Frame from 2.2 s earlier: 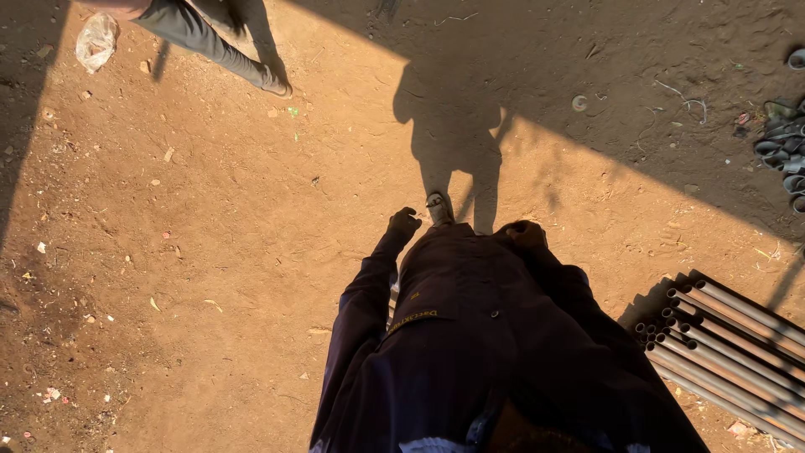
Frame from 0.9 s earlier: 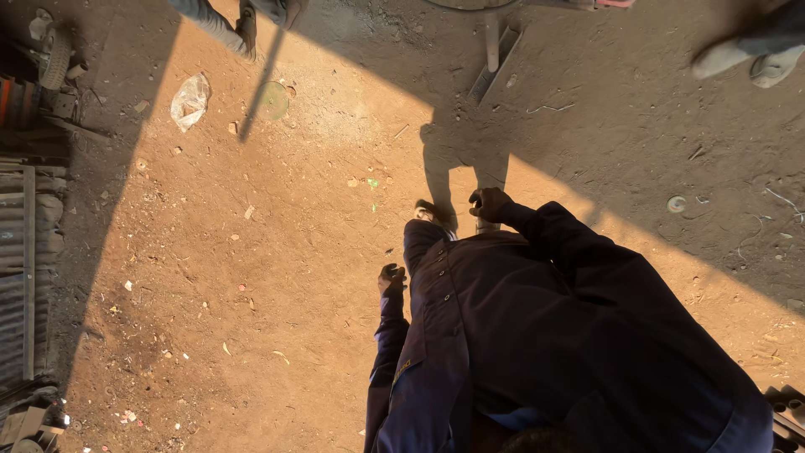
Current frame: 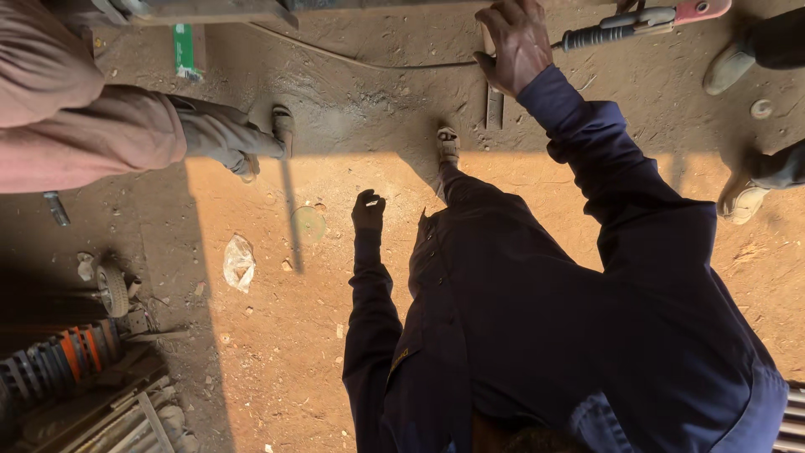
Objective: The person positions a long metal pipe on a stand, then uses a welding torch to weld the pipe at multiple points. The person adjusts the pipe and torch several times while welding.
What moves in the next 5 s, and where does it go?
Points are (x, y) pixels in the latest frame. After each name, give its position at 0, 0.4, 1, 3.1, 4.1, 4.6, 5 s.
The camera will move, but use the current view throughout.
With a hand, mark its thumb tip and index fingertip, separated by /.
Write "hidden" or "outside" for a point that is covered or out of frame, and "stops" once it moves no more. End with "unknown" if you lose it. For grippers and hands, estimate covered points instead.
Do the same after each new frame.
long metal pipe with collars: (277, 6) outside outside outside outside (252, 6) outside
left hand: (384, 196)/(373, 187) (366, 102)/(353, 70) (376, 26)/outside outside (372, 36)/(380, 7) (415, 46)/outside (397, 41)/(393, 0)
right hand: (482, 51)/(484, 18) (472, 22)/outside outside outside (540, 25)/outside unknown

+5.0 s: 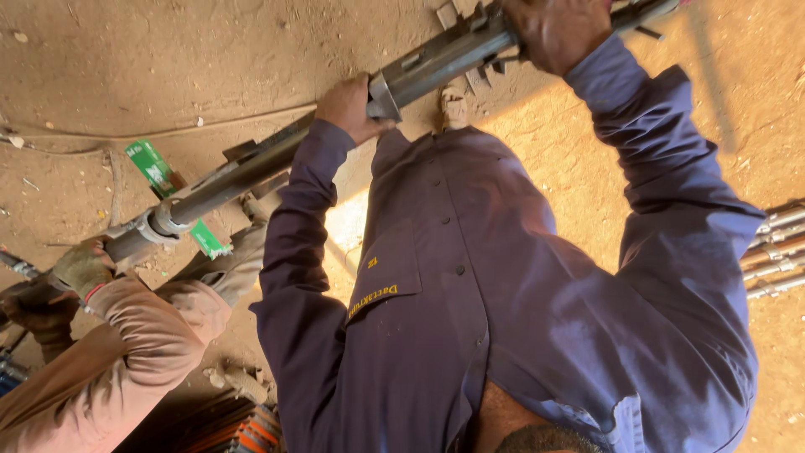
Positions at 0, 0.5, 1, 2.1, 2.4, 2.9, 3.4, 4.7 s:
long metal pipe with collars: (245, 174) (234, 179) (250, 178) (203, 196) (176, 206) (150, 227) (181, 214) (184, 206)
left hand: (393, 127)/(367, 90) (340, 154)/(316, 118) (337, 133)/(325, 116) (184, 236)/(149, 207) (170, 218)/(152, 197) (232, 209)/(202, 179) (246, 193)/(214, 166) (189, 245)/(145, 233)
right hand: (532, 16)/(520, 7) (472, 112)/(475, 54) (434, 132)/(428, 99) (342, 148)/(336, 144) (310, 126)/(302, 122) (326, 127)/(326, 117) (336, 123)/(335, 115) (304, 153)/(302, 161)

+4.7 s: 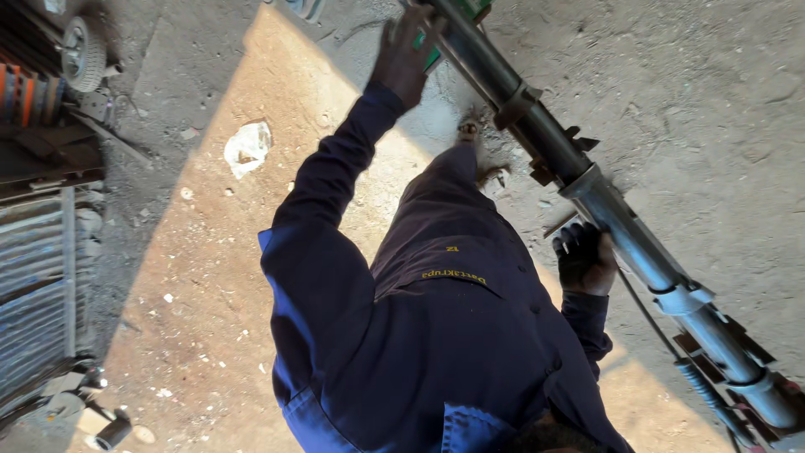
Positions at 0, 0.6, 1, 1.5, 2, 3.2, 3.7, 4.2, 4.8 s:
long metal pipe with collars: (497, 82) outside outside outside outside outside outside outside outside
left hand: (419, 71)/(437, 20) outside outside outside outside outside outside outside outside
right hand: (612, 238)/(591, 225) (431, 79)/(451, 32) (447, 59)/(455, 39) (452, 60)/(456, 42) (463, 66)/(463, 60) (452, 46)/(475, 25) outside outside outside

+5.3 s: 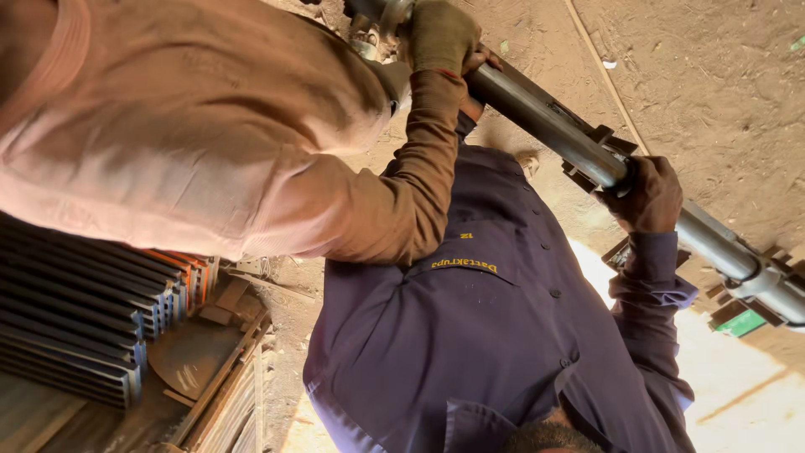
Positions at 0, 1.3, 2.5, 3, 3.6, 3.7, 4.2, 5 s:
long metal pipe with collars: (560, 136) (566, 146) (552, 189) (562, 187) (563, 201) (560, 192) (522, 181) (487, 151)
left hand: (430, 36)/(427, 21) (478, 65)/(483, 72) (429, 103)/(433, 81) (452, 111)/(453, 88) (446, 115)/(444, 99) (447, 107)/(445, 94) (386, 73)/(394, 69) (351, 44)/(362, 47)
right hand: (597, 188)/(627, 168) (592, 197)/(623, 163) (534, 215)/(590, 183) (624, 260)/(653, 245) (610, 245)/(635, 235) (602, 242)/(633, 229) (546, 212)/(575, 190) (523, 188)/(551, 160)

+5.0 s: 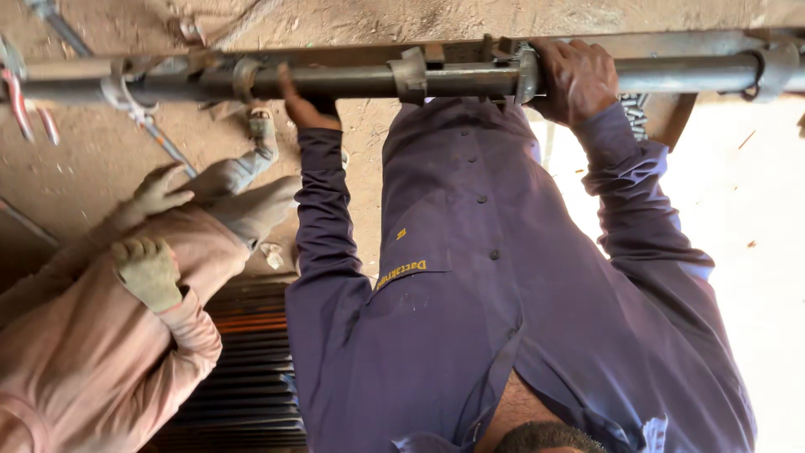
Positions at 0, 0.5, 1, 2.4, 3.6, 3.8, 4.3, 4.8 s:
long metal pipe with collars: (465, 81) (460, 80) (436, 82) (478, 58) (508, 50) (523, 39) (601, 45) (765, 37)
left hand: (285, 73)/(299, 66) (303, 94)/(291, 69) (207, 84)/(160, 55) (446, 80)/(441, 31) (508, 42)/(509, 5) (497, 77)/outside (664, 63)/outside (778, 80)/outside
right hand: (525, 93)/(535, 43) (506, 98)/(510, 56) (520, 98)/(515, 42) (527, 82)/(529, 32) (577, 224)/(599, 204) (606, 242)/(630, 227) (611, 244)/(627, 228) (733, 240)/(756, 230)

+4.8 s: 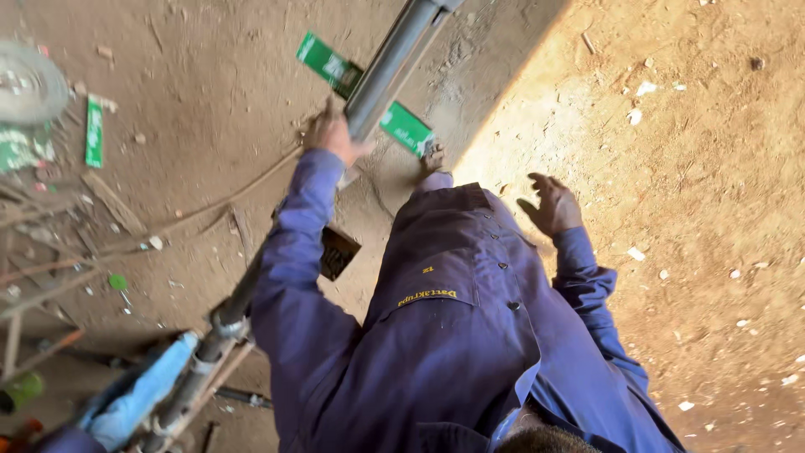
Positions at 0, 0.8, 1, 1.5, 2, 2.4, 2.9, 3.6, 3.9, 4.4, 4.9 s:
long metal pipe with collars: (321, 157) (360, 89) (375, 68) (424, 6) outside outside outside outside outside outside outside
left hand: (369, 145)/(324, 92) outside outside outside outside outside outside outside outside outside outside
right hand: (519, 200)/(529, 175) (657, 83)/(669, 60) (671, 89)/(685, 63) (718, 13)/outside outside outside outside outside outside outside outside

